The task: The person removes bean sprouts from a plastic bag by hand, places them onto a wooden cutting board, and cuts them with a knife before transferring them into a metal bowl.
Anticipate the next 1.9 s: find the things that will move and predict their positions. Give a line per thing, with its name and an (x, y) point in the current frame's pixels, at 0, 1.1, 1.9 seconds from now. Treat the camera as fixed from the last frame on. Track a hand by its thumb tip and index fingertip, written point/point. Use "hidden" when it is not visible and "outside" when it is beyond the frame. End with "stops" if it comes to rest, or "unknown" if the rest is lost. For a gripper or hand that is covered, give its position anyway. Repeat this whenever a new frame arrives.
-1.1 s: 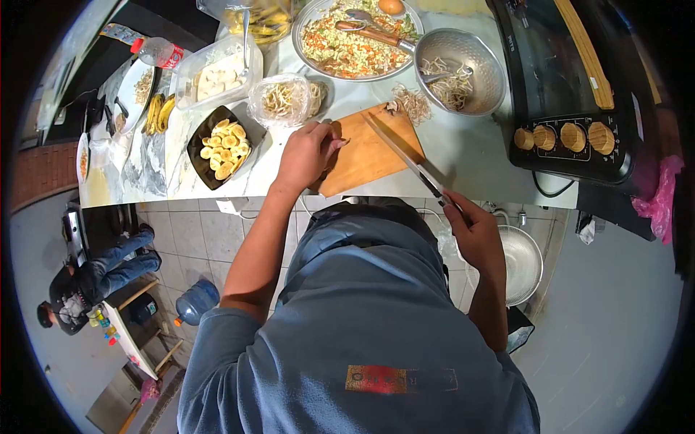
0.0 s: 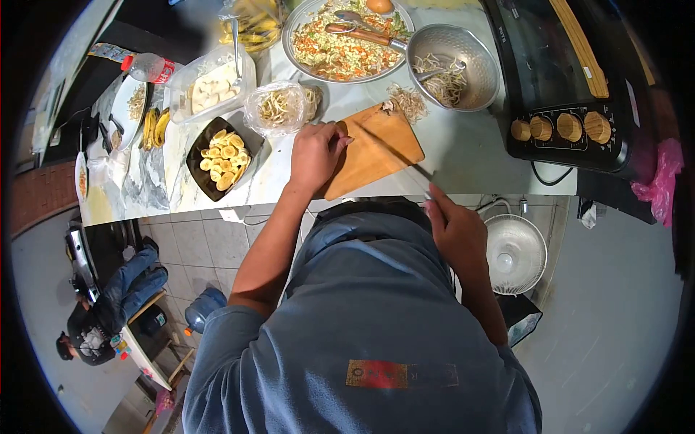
long kitchen knife: (400, 159) (444, 140) (387, 131)
small pinch of bean sprouts: (346, 139) (395, 68) hidden
left hand: (349, 142)/(338, 138) (388, 70)/(388, 65) (304, 175)/(299, 168)
right hand: (427, 205)/(429, 189) (467, 187)/(465, 175) (424, 167)/(426, 175)

